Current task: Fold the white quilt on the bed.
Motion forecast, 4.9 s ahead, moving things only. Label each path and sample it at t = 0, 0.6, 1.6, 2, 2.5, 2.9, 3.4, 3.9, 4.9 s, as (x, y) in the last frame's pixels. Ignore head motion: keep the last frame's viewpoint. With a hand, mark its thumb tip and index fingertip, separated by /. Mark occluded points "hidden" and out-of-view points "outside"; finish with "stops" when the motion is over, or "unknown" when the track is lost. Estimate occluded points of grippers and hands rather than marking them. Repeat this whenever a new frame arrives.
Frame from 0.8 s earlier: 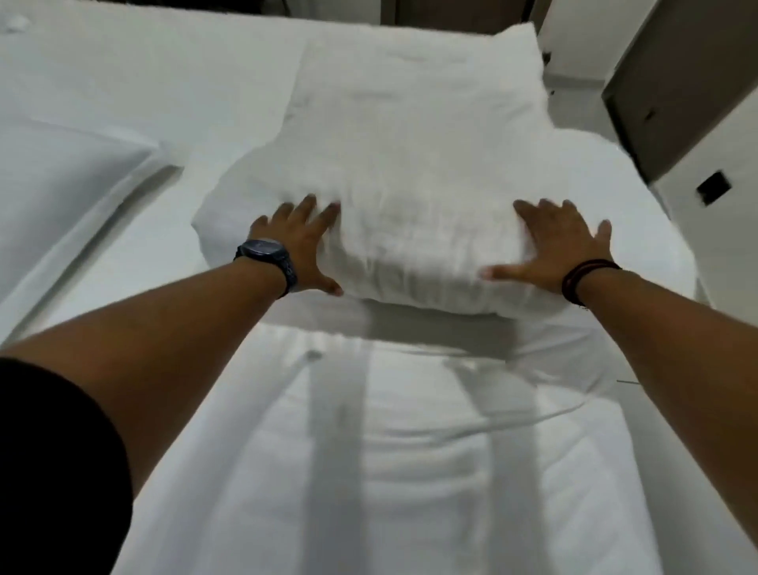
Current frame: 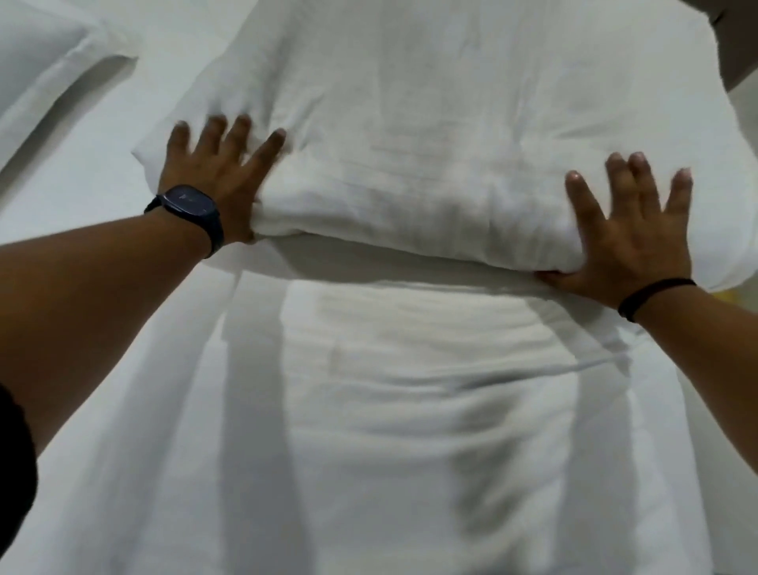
white quilt: (450, 136) (410, 154) hidden (227, 2) (361, 99) (365, 95) (364, 108) (352, 210) (406, 411)
left hand: (258, 235)/(274, 132) (213, 244)/(235, 196) unknown
right hand: (541, 274)/(572, 173) (557, 291)/(551, 249) outside unknown

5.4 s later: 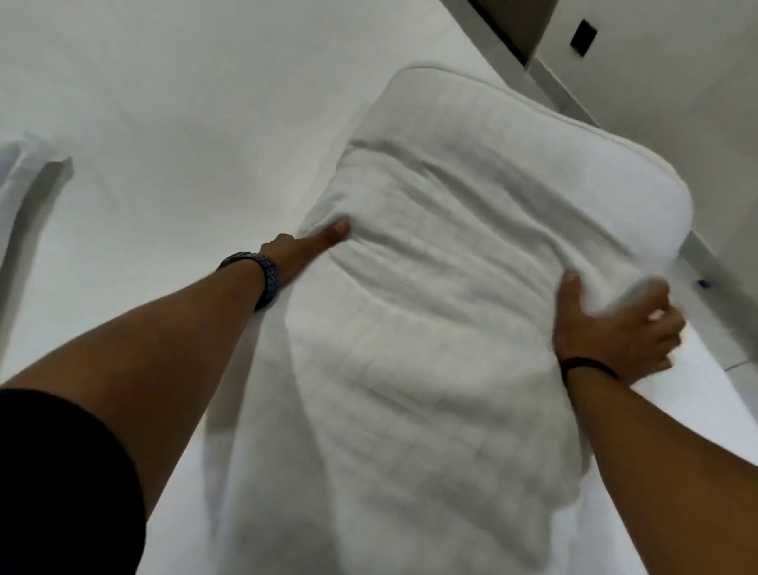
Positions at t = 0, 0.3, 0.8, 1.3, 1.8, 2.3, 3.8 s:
white quilt: (444, 320) (442, 322) (325, 391) hidden hidden outside hidden
white pillow: (18, 184) (18, 184) (18, 184) (18, 184) (18, 184) (18, 184) outside
left hand: (342, 220)/(303, 244) (345, 231)/(330, 259) (181, 219)/(205, 223) unknown
right hand: (568, 274)/(646, 287) (579, 316)/(590, 341) (507, 284)/(492, 288) unknown

